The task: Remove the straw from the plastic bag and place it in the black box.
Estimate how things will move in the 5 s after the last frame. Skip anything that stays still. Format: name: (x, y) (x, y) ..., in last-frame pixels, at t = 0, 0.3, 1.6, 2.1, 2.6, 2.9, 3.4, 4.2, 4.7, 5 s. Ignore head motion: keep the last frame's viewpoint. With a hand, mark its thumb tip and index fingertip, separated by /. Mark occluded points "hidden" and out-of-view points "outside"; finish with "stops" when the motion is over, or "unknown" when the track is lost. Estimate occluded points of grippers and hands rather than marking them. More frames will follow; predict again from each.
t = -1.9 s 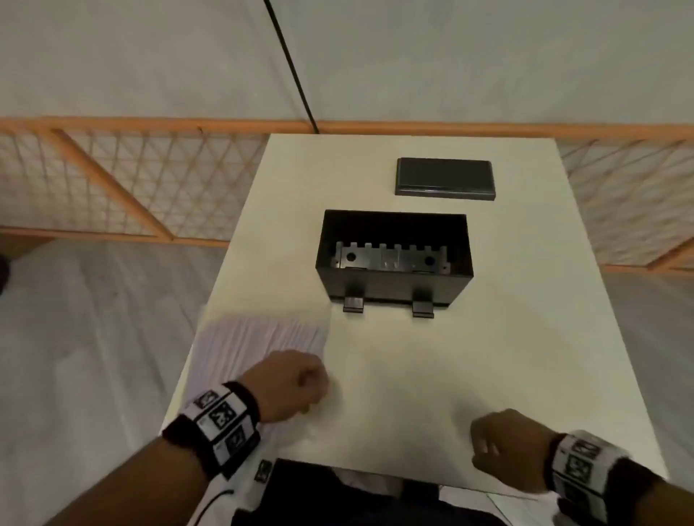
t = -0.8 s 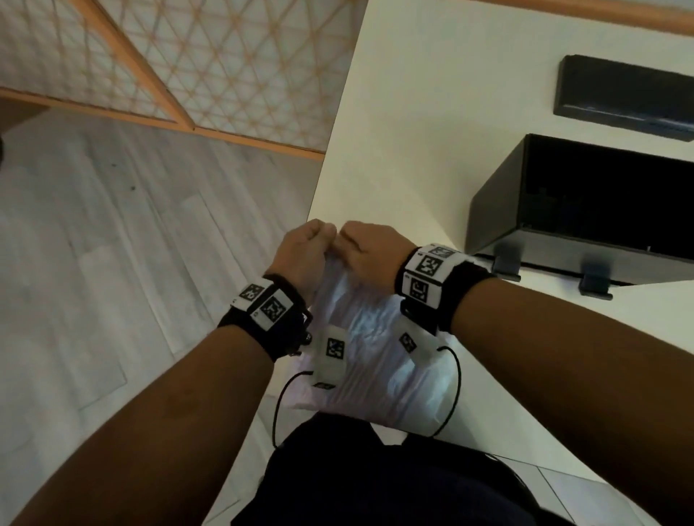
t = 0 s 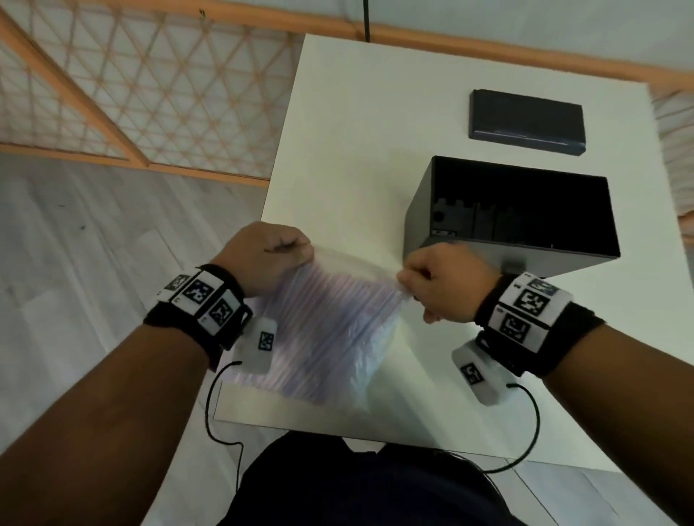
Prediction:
clear plastic bag: (323, 325) (350, 245) (441, 121) (633, 96) (669, 61) (664, 61) (610, 123) (563, 148) (567, 146) (641, 110)
bunch of pink and blue straws: (320, 331) (348, 256) (473, 138) (680, 78) outside outside (630, 113) (584, 141) (595, 167) outside
left hand: (308, 249)/(306, 265) (301, 184)/(305, 189) unknown
right hand: (404, 267)/(419, 290) (430, 203)/(433, 225) (424, 79)/(448, 135) (606, 50)/(500, 83) (646, 98)/(554, 65) (562, 193)/(575, 75) (541, 220)/(545, 143) (514, 233)/(529, 178) (522, 230)/(535, 169) (581, 179)/(585, 111)

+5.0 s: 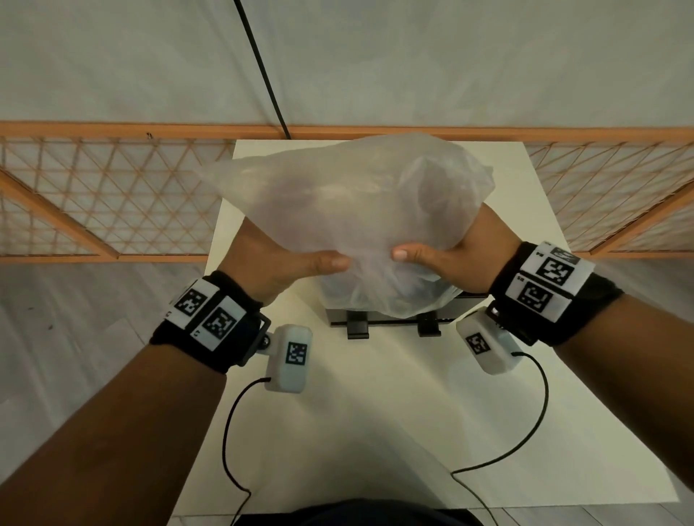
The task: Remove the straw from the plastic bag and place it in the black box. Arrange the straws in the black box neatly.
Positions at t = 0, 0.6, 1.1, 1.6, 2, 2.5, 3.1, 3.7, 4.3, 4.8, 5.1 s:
clear plastic bag: (363, 217) (374, 188) (379, 121) (399, 41) (371, 63) (338, 148) (233, 247) (326, 343) (320, 347) (264, 302) (264, 302)
bunch of pink and blue straws: (363, 255) (355, 266) (355, 266) (355, 266) (355, 266) (355, 266) (355, 266) (355, 266) (356, 254) (336, 254) (350, 252)
left hand: (351, 256)/(329, 198) (316, 166)/(308, 159) (275, 145)/(288, 144) (343, 175)/(264, 43) (332, 161)/(346, 167) (373, 205)/(350, 113) (248, 247)/(214, 235) (310, 312)/(294, 301) (313, 320)/(294, 301) (350, 311)/(317, 305) (356, 307)/(328, 312)
right hand: (394, 251)/(401, 196) (418, 206)/(414, 184) (430, 134)/(431, 128) (444, 80)/(436, 88) (474, 18)/outside (347, 195)/(325, 181) (416, 306)/(417, 296) (425, 312)/(413, 314) (406, 298)/(403, 286) (393, 258)/(393, 249) (428, 284)/(431, 268)

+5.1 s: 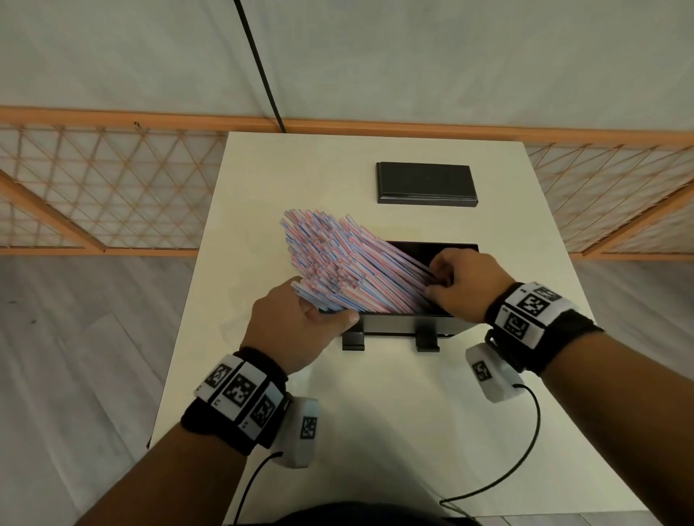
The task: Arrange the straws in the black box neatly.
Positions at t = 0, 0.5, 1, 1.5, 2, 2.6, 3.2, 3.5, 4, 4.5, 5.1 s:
bunch of pink and blue straws: (352, 268) (344, 264) (346, 262) (349, 260) (350, 255) (350, 259) (351, 254) (354, 258) (364, 264) (362, 263) (349, 261)
left hand: (352, 313)/(323, 319) (375, 294)/(353, 328) (358, 279)/(347, 318) (353, 269)/(349, 324) (336, 260)/(372, 293) (321, 254)/(308, 292) (334, 262)/(352, 304) (323, 251)/(316, 312) (332, 261)/(316, 301) (328, 264)/(316, 292) (336, 268)/(317, 294)
right hand: (427, 289)/(430, 272) (396, 304)/(390, 276) (394, 266)/(390, 240) (378, 310)/(384, 313) (375, 294)/(365, 295) (375, 321)/(379, 310) (364, 299)/(361, 297) (390, 320)/(389, 291) (482, 266)/(482, 264) (434, 244)/(444, 230) (411, 280)/(412, 276)

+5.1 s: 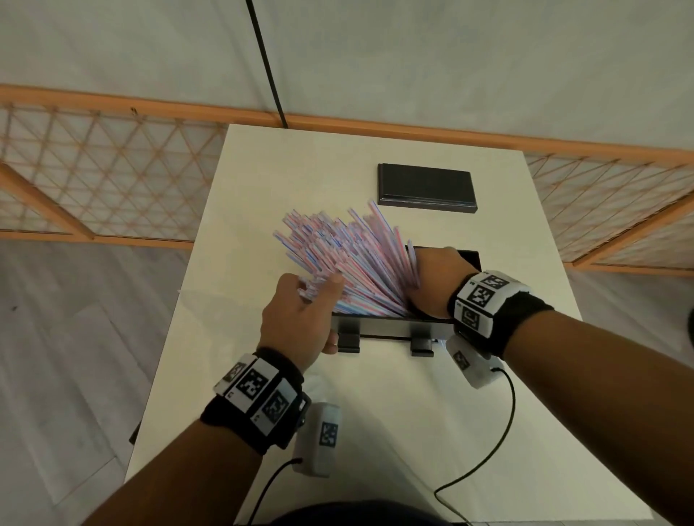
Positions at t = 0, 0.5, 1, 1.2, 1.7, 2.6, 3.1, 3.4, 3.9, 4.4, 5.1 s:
left hand: (338, 269)/(316, 295) (338, 270)/(316, 295) (338, 272)/(316, 293) (339, 274)/(316, 297) (322, 268)/(327, 300) (324, 269)/(327, 302) (336, 270)/(336, 323) (353, 269)/(360, 311) (354, 261)/(376, 297) (350, 258)/(392, 298) (338, 262)/(322, 299)
right hand: (411, 284)/(412, 281) (408, 282)/(409, 255) (420, 304)/(429, 292) (414, 314)/(419, 289) (401, 280)/(412, 262) (401, 299)/(414, 294) (414, 287)/(423, 283) (384, 305)/(384, 307) (384, 305)/(406, 324) (377, 297)/(394, 317) (414, 305)/(432, 299)

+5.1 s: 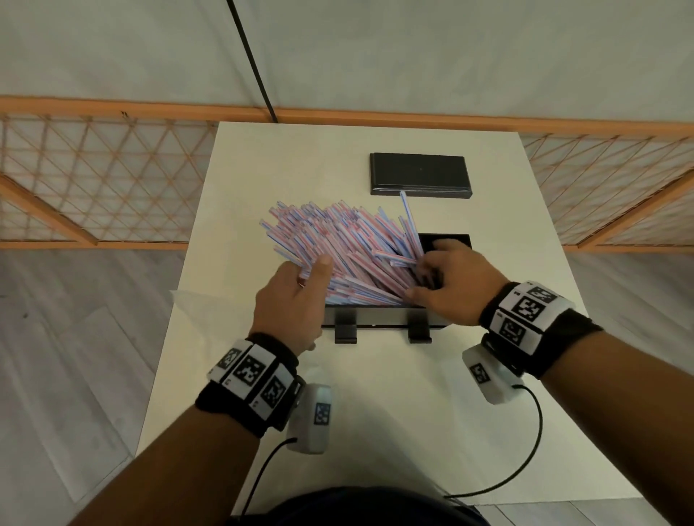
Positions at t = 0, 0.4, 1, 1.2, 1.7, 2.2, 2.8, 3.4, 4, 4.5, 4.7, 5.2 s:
left hand: (325, 253)/(311, 290) (328, 252)/(322, 286) (330, 257)/(328, 294) (344, 255)/(333, 295) (339, 243)/(354, 289) (309, 235)/(313, 276) (346, 252)/(339, 290) (335, 245)/(342, 282) (306, 243)/(312, 277) (300, 255)/(309, 284) (291, 248)/(297, 275) (310, 234)/(293, 249)
right hand: (406, 293)/(424, 286) (385, 294)/(381, 271) (383, 307)/(398, 312) (368, 298)/(384, 307) (350, 312)/(364, 301) (337, 311)/(358, 304) (377, 296)/(402, 297) (359, 301)/(370, 276) (372, 295)/(399, 304) (354, 307)/(374, 304) (348, 309)/(368, 304) (338, 312)/(357, 287)

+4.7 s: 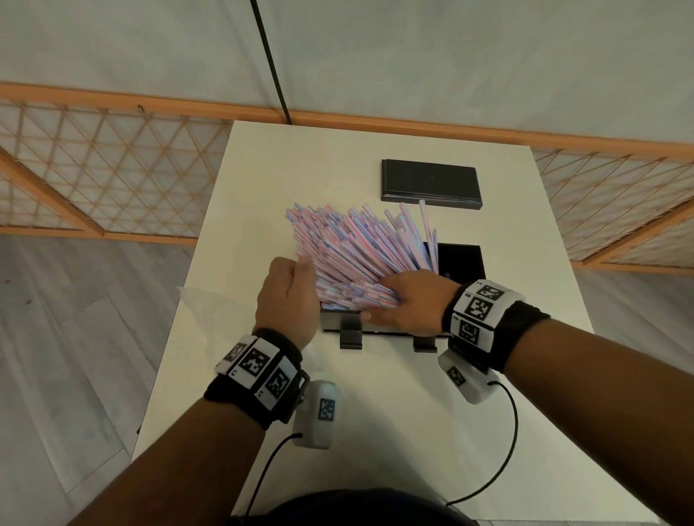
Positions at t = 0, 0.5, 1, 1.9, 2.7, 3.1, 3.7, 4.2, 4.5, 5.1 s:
bunch of pink and blue straws: (361, 254) (358, 249) (359, 249) (363, 247) (361, 250) (356, 248) (349, 263) (368, 264) (363, 259) (364, 260)
left hand: (303, 250)/(307, 278) (323, 238)/(304, 251) (327, 242)/(323, 251) (321, 241)/(340, 245) (350, 265)/(336, 267) (314, 245)/(331, 259) (313, 235)/(317, 246) (322, 240)/(328, 263) (332, 240)/(329, 253) (335, 242)/(333, 261)
right hand: (356, 314)/(376, 310) (346, 317)/(365, 292) (343, 319)/(376, 315) (352, 324)/(349, 279) (334, 322)/(355, 283) (335, 307)/(349, 269) (348, 254)/(348, 187) (428, 246)/(420, 217) (396, 293)/(399, 282) (407, 291)/(429, 269)

